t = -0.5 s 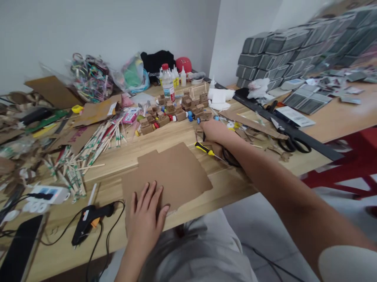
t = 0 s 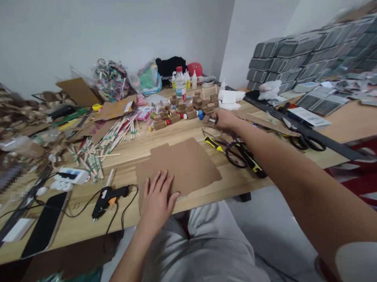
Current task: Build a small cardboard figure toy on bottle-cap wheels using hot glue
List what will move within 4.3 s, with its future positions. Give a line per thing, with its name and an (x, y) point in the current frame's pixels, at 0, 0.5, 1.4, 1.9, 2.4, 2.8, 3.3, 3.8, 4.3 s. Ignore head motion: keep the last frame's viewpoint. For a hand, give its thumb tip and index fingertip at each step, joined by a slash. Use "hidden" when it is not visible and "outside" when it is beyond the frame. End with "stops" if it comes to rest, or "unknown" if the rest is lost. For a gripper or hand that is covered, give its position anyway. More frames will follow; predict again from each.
black pen: (216, 120) (241, 79) (203, 133) (203, 136) (178, 145) (189, 153) (205, 162) stops
clear plastic ruler: hidden (210, 97) (163, 143) (165, 147) (159, 131) (172, 155) (186, 163) stops
flat brown cardboard sheet: (178, 171) (178, 171) (178, 171) (178, 171) (180, 171) (185, 178) (186, 182) stops
left hand: (173, 189)/(172, 176) (172, 188)/(172, 175) (136, 162)/(133, 157) (141, 166)/(137, 165) (176, 184)/(165, 167) (182, 200)/(172, 179) (180, 209)/(171, 186) (180, 208)/(171, 186) (181, 217)/(175, 194)
right hand: (202, 118)/(204, 113) (205, 82)/(230, 72) (174, 132)/(195, 128) (179, 136)/(192, 134) (153, 151)/(168, 149) (175, 161)/(184, 156) (195, 163)/(194, 165) stops

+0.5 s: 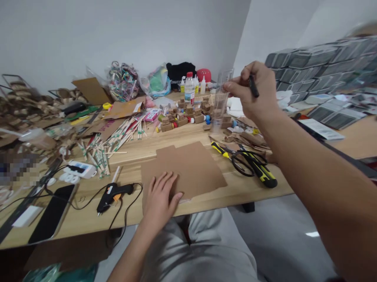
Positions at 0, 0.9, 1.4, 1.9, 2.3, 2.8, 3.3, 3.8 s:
black pen: (253, 86) (212, 137) (212, 140) (186, 147) (195, 157) (211, 166) stops
clear plastic ruler: (221, 102) (171, 144) (173, 148) (168, 133) (178, 156) (191, 166) stops
flat brown cardboard sheet: (184, 172) (184, 172) (184, 172) (185, 173) (190, 181) (190, 185) (190, 184) (192, 187)
left hand: (176, 189)/(176, 177) (145, 161)/(141, 156) (149, 165)/(144, 163) (180, 186)/(170, 168) (185, 203)/(176, 181) (182, 211)/(175, 187) (182, 211)/(175, 188) (184, 220)/(179, 196)
right hand: (217, 88)/(242, 79) (184, 134)/(204, 132) (188, 138)/(200, 137) (161, 151)/(176, 150) (181, 163)/(190, 158) (200, 166)/(200, 168) stops

